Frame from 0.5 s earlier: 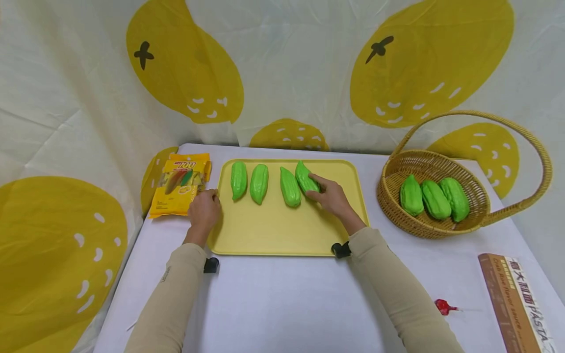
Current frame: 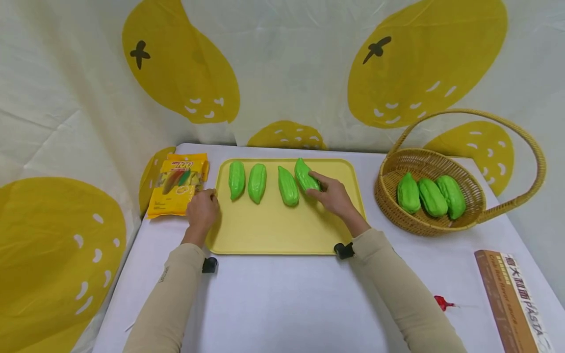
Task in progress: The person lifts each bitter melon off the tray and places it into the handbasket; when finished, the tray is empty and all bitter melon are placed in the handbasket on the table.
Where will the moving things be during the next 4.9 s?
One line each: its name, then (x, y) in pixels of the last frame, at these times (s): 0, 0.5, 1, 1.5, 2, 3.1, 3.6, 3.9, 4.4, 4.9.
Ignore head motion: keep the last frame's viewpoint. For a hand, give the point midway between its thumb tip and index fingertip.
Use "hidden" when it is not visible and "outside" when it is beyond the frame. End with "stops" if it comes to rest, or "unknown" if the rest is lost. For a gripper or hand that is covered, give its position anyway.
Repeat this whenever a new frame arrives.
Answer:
green bitter melon: (305, 178) (307, 179) (313, 178) (327, 174) (345, 175) (393, 177) (402, 181) (399, 183) (395, 184) (394, 186)
right hand: (314, 181) (315, 183) (322, 182) (337, 180) (354, 182) (405, 181) (410, 182) (408, 184) (403, 184) (401, 185)

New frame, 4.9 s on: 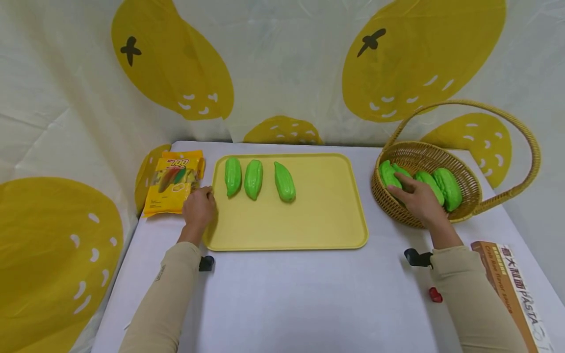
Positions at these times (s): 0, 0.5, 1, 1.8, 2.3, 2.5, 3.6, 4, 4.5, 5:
right hand: (397, 178) (398, 179) (400, 181) (402, 179) (399, 167) (390, 164) (340, 164) (321, 165) (307, 169) (296, 174)

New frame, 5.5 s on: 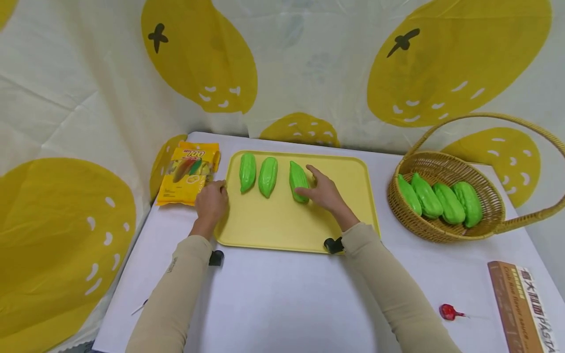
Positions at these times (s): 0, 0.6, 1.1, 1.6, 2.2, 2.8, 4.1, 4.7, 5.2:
green bitter melon: (299, 182) (298, 183) (298, 183) (300, 180) (305, 176) (318, 177) (388, 183) (420, 185) (455, 190)
right hand: (307, 176) (303, 178) (304, 178) (306, 177) (312, 174) (326, 175) (401, 182) (433, 182) (468, 184)

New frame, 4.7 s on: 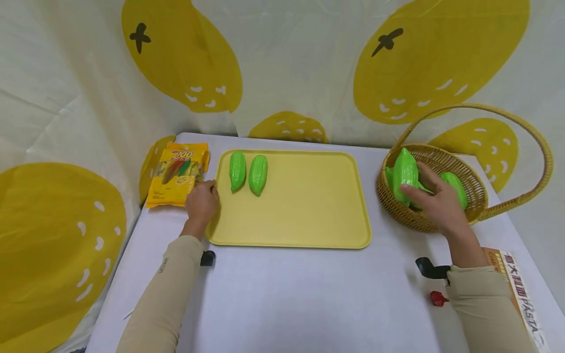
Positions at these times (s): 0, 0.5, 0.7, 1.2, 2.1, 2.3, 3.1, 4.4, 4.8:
green bitter melon: (405, 176) (439, 179) (444, 182) (442, 188) (430, 187) stops
right hand: (418, 173) (452, 174) (458, 175) (459, 182) (455, 173) (448, 165) (306, 164) (256, 170) (256, 171)

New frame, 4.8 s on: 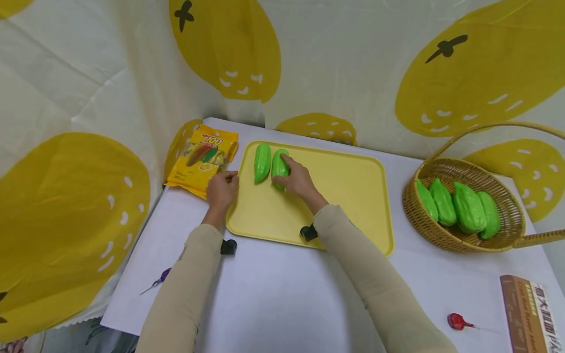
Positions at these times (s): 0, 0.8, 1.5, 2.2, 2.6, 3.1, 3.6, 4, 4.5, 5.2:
green bitter melon: (280, 170) (289, 169) (318, 169) (375, 181) (416, 186) (447, 198) (447, 203) stops
right hand: (282, 165) (291, 166) (322, 169) (382, 179) (425, 182) (457, 194) (458, 202) (454, 202) (454, 202) (457, 197)

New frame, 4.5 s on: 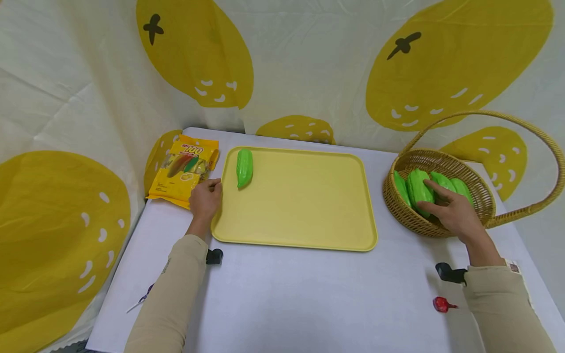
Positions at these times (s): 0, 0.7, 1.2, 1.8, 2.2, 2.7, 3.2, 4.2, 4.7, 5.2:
green bitter melon: (245, 168) (245, 168) (245, 168) (245, 168) (245, 168) (244, 168) (244, 167) (254, 171) (270, 173) (291, 171)
right hand: (429, 190) (430, 185) (388, 170) (274, 170) (257, 164) (245, 163) (244, 168) (255, 173) (272, 177) (292, 176)

